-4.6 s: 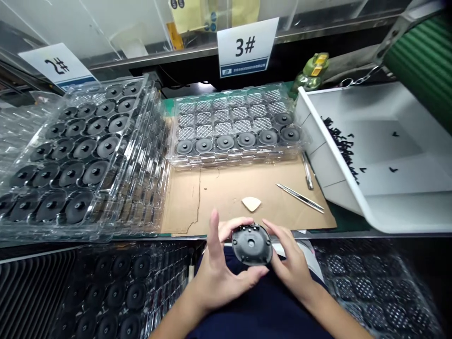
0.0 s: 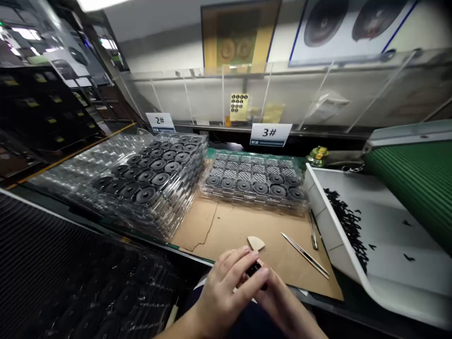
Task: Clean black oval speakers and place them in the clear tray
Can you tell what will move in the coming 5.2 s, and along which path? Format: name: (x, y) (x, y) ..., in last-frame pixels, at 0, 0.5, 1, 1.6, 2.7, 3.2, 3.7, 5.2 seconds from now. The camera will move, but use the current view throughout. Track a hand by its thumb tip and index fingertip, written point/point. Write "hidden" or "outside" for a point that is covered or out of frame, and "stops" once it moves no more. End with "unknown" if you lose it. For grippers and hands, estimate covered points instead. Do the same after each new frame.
black oval speaker: (254, 270) (233, 225) (243, 224) (256, 240) (241, 243) (224, 230) (224, 224) (247, 237)
cream wedge-shaped sponge: (256, 243) (252, 243) (242, 209) (253, 216) (253, 217) (251, 253) (225, 230) (241, 235)
left hand: (247, 284)/(268, 272) (223, 217)/(228, 215) (240, 216)/(244, 214) (252, 241)/(255, 225) (233, 241)/(244, 234) (213, 222)/(225, 220) (224, 225)/(230, 216) (244, 246)/(247, 228)
right hand: (264, 283)/(241, 255) (251, 244)/(251, 239) (255, 213)/(249, 204) (258, 239)/(250, 220) (256, 223)/(251, 215) (252, 252)/(250, 246) (228, 228)/(219, 222) (252, 246)/(242, 232)

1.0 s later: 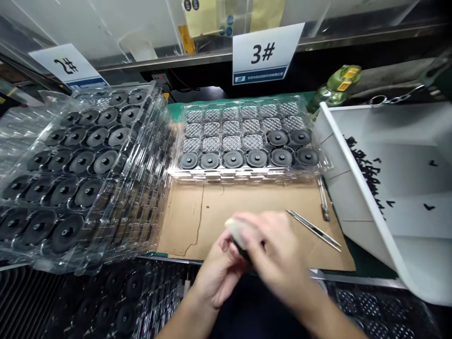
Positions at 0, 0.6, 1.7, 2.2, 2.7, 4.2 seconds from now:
black oval speaker: (242, 249) (275, 326) (244, 335) (213, 268) (208, 288) (256, 336)
cream wedge-shaped sponge: (237, 231) (265, 291) (257, 248) (253, 244) outside outside
left hand: (233, 243)/(240, 221) outside/(264, 269) outside/(247, 293) (190, 268)/(212, 238) (205, 310)/(217, 253) outside/(251, 284)
right hand: (259, 234)/(247, 220) outside/(262, 330) (263, 259)/(252, 238) (254, 244)/(251, 234) (215, 322)/(193, 312) outside

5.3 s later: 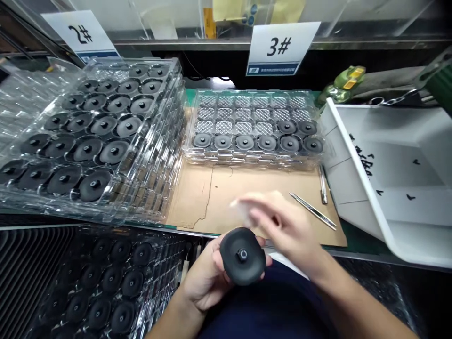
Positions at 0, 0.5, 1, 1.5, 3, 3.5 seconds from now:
black oval speaker: (242, 256) (229, 237) (227, 236) (274, 252) (282, 288) (315, 267)
cream wedge-shaped sponge: (244, 211) (266, 223) (262, 211) (268, 211) stops
left hand: (236, 254)/(250, 235) (218, 243)/(232, 213) (210, 245)/(223, 214) (277, 272)/(262, 225) (301, 329)/(272, 228) (344, 278)/(319, 247)
right hand: (256, 216)/(241, 207) (258, 226)/(251, 217) (266, 212)/(259, 206) (296, 236)/(289, 222) (305, 290)/(295, 276) (331, 278)/(318, 263)

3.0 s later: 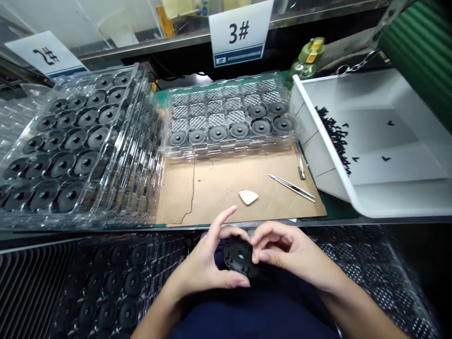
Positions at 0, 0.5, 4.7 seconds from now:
black oval speaker: (240, 257) (284, 237) (26, 164)
left hand: (251, 287)/(235, 208) (302, 241)/(289, 219) (24, 165)/(24, 160)
right hand: (257, 255)/(254, 246) (299, 245)/(291, 234) (187, 209)/(188, 212)

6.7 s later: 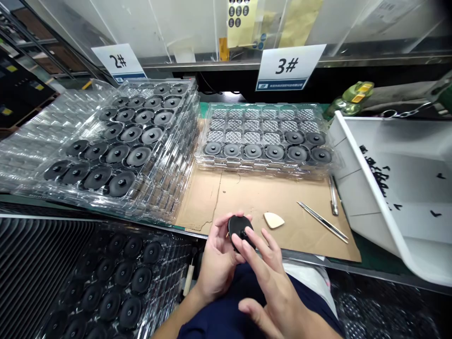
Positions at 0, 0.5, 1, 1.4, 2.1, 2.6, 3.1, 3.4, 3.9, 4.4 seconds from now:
black oval speaker: (240, 233) (250, 248) (256, 247) (262, 236) (282, 272) (274, 261) (267, 250) (274, 250) (271, 263) (267, 264)
left hand: (249, 251)/(232, 217) (246, 269)/(242, 224) (241, 238)/(259, 233) (250, 230)/(262, 223) (268, 256)/(293, 254) (270, 273)/(275, 234) (264, 266)/(264, 223) (275, 270)/(261, 222) (266, 282)/(266, 230) (252, 257)/(274, 238)
right hand: (241, 307)/(242, 244) (272, 288)/(267, 253) (295, 244)/(294, 216) (306, 277)/(306, 253) (329, 329)/(308, 259) (323, 321)/(314, 266) (324, 327)/(307, 269) (281, 329)/(283, 252) (275, 302)/(278, 243) (304, 253)/(307, 234)

